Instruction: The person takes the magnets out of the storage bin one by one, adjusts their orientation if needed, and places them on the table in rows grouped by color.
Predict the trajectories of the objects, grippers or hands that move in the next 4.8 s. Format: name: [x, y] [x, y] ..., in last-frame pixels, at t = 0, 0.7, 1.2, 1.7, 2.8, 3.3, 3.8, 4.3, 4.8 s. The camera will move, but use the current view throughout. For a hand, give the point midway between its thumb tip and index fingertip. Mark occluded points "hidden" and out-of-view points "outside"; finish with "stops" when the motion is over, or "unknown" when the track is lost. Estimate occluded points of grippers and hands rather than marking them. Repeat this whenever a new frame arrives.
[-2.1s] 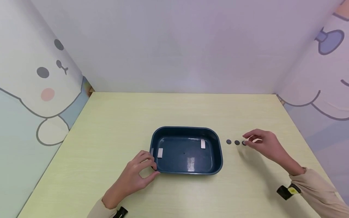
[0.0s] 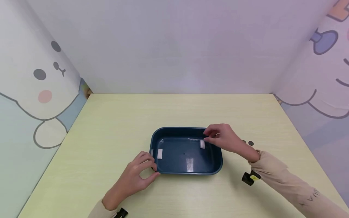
white rectangular magnet: [202, 144] [202, 143] [199, 143] [197, 143] [196, 146] [196, 146] [194, 149] [192, 148] [194, 145]
right hand: [206, 139] [200, 145] [202, 146] [199, 144] [195, 147] [195, 147] [196, 150] [193, 150] [197, 149]

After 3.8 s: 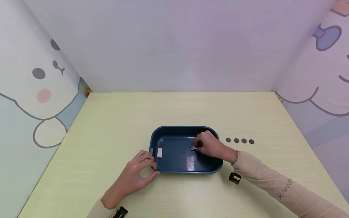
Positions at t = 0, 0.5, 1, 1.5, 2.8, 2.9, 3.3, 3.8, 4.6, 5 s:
white rectangular magnet: [194, 148] [192, 147] [194, 144] [198, 144] [214, 145] [215, 144] [221, 145] [227, 147] [232, 149] [234, 150]
right hand: [196, 149] [193, 149] [197, 148] [201, 148] [219, 148] [220, 148] [226, 149] [233, 151] [239, 153] [238, 153]

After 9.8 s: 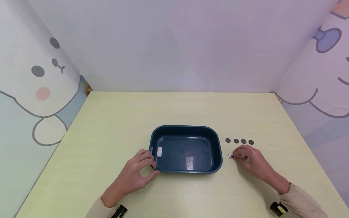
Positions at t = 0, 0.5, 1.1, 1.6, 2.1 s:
right hand: [237, 160] [235, 153] [229, 149] [223, 146] [216, 145]

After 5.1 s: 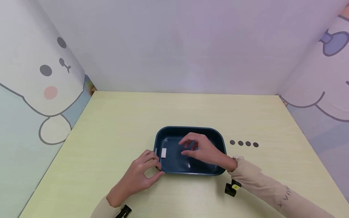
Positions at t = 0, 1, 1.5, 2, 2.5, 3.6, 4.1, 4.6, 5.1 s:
white rectangular magnet: [164, 153] [164, 153] [163, 153] [164, 153] [166, 155] [171, 153] [173, 155] [175, 155] [176, 150]
right hand: [180, 151] [166, 154] [162, 154] [161, 154] [166, 156] [171, 154] [172, 157] [175, 157] [177, 154]

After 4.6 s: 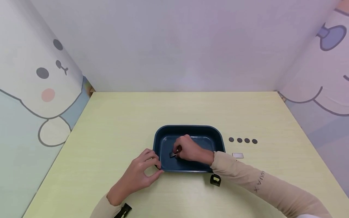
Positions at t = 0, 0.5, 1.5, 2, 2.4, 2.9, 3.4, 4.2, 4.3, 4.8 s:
white rectangular magnet: [174, 154] [175, 149] [184, 146] [190, 147] [193, 146] [200, 146] [205, 145] [216, 145] [218, 145] [226, 146]
right hand: [174, 156] [176, 153] [186, 150] [193, 152] [197, 151] [204, 151] [210, 151] [222, 150] [224, 150] [233, 152]

